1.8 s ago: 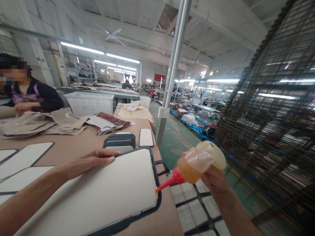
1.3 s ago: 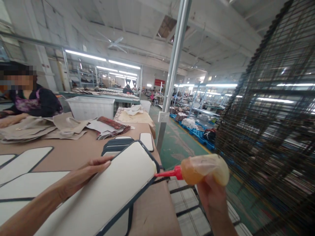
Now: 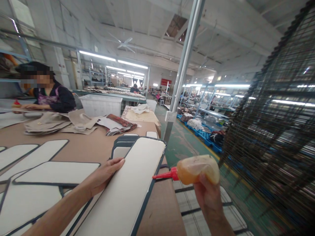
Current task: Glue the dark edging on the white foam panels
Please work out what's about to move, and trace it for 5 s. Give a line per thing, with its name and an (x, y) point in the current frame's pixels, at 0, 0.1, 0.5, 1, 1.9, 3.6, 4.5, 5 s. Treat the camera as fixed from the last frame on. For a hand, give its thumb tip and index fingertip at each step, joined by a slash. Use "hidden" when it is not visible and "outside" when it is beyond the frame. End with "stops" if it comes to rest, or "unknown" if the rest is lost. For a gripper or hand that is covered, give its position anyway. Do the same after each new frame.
glue squeeze bottle with red nozzle: (194, 170) (193, 171) (193, 179) (194, 187) (194, 200) (184, 168) (153, 204) (149, 189)
white foam panel with dark edging: (125, 191) (125, 192) (122, 199) (124, 197) (131, 174) (126, 175) (121, 179) (127, 174)
left hand: (130, 162)/(131, 161) (130, 162)/(132, 161) (131, 160)/(131, 161) (133, 154)/(131, 156) (130, 143)/(129, 143) (126, 156)/(125, 153) (118, 164)/(121, 151) (125, 164)/(130, 149)
right hand: (200, 169)/(201, 162) (199, 171)/(200, 163) (200, 179)/(200, 162) (201, 187)/(199, 166) (200, 201)/(195, 172) (191, 168)/(189, 156) (156, 205)/(161, 183) (154, 185)/(165, 170)

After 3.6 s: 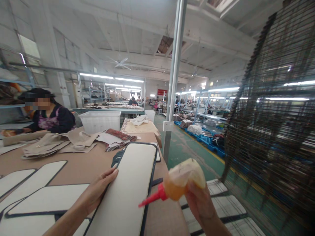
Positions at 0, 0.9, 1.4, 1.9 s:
glue squeeze bottle with red nozzle: (181, 180) (154, 223) (148, 206) (187, 195)
white foam panel with dark edging: (125, 193) (120, 199) (127, 192) (144, 216)
left hand: (124, 172)/(124, 169) (116, 182)/(120, 167) (123, 181)/(129, 165) (146, 193)/(154, 172)
right hand: (187, 178)/(185, 166) (157, 225)/(161, 199) (153, 201)/(164, 183) (186, 207)/(196, 192)

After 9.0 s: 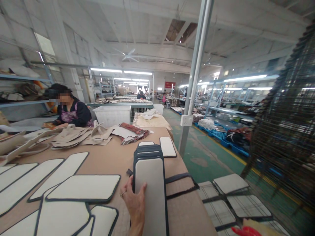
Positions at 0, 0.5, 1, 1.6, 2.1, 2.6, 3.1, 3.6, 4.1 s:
glue squeeze bottle with red nozzle: hidden outside outside (272, 210) outside outside outside outside outside
white foam panel with dark edging: (150, 197) (166, 231) outside outside outside outside hidden hidden hidden
left hand: (141, 181)/(132, 176) (189, 217)/(190, 212) outside outside outside outside unknown

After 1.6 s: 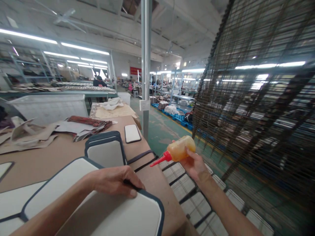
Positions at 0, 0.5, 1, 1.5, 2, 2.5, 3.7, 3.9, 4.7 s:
glue squeeze bottle with red nozzle: (179, 149) (187, 146) (184, 150) (181, 154) (183, 156) (186, 156) (198, 160) (196, 160) (196, 167)
white foam panel with dark edging: (111, 215) (103, 231) outside outside outside outside (101, 226) (102, 221) (99, 220)
left hand: (139, 200)/(143, 206) (143, 206)/(146, 210) (150, 215)/(158, 214) (156, 227)/(162, 223) (158, 227)/(165, 226) (154, 223)/(160, 222) (135, 182)/(143, 186) (135, 179)/(143, 182) (133, 172)/(140, 176)
right hand: (185, 146)/(180, 139) (198, 146)/(185, 126) (194, 146)/(177, 136) (188, 148)/(177, 144) (191, 152)/(179, 143) (195, 153)/(181, 143) (206, 162)/(204, 147) (205, 162)/(201, 148) (206, 168)/(195, 152)

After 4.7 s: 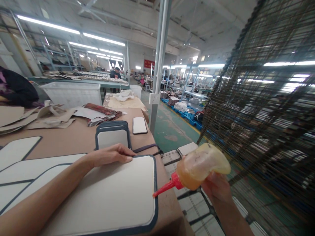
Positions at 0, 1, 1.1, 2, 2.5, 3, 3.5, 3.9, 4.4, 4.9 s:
glue squeeze bottle with red nozzle: (199, 167) (205, 168) (205, 167) (195, 158) (188, 160) (187, 168) (192, 175) (197, 179) (201, 179) (209, 181)
white foam panel with dark edging: (101, 197) (105, 189) (107, 185) (123, 179) (122, 184) (122, 188) (124, 186) (128, 179) (131, 171) (133, 162)
left hand: (136, 161)/(141, 166) (127, 150)/(134, 151) (129, 151)/(134, 150) (133, 150)/(134, 151) (128, 148)/(126, 151) (130, 145)/(126, 147) (133, 140)/(129, 142) (132, 135)/(132, 138) (133, 132)/(135, 134) (131, 127)/(134, 130)
right hand: (210, 169)/(201, 152) (210, 171)/(214, 156) (210, 168)/(214, 157) (200, 159)/(205, 152) (193, 162)/(196, 153) (193, 169)/(193, 159) (199, 177)/(198, 163) (205, 182)/(200, 163) (208, 183)/(203, 166) (219, 187)/(217, 165)

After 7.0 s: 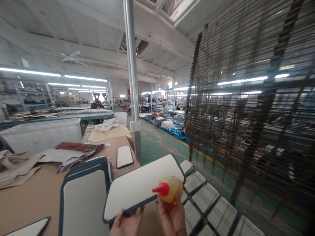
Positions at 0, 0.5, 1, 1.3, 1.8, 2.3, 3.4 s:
glue squeeze bottle with red nozzle: (170, 189) (162, 204) (191, 210) (208, 172) (200, 176) (200, 185) (204, 191)
white foam panel with dark edging: (142, 186) (134, 201) (127, 205) (115, 232) outside outside outside
left hand: (125, 204)/(129, 191) (131, 185)/(129, 172) (131, 181)/(135, 171) (120, 202)/(130, 188) (109, 213)/(125, 197) (105, 221)/(124, 204) (107, 208)/(123, 195)
right hand: (177, 192)/(175, 184) (173, 203)/(168, 196) (200, 205)/(190, 200) (217, 169)/(210, 159) (208, 176)/(200, 158) (209, 188)/(197, 162) (212, 195)/(196, 169)

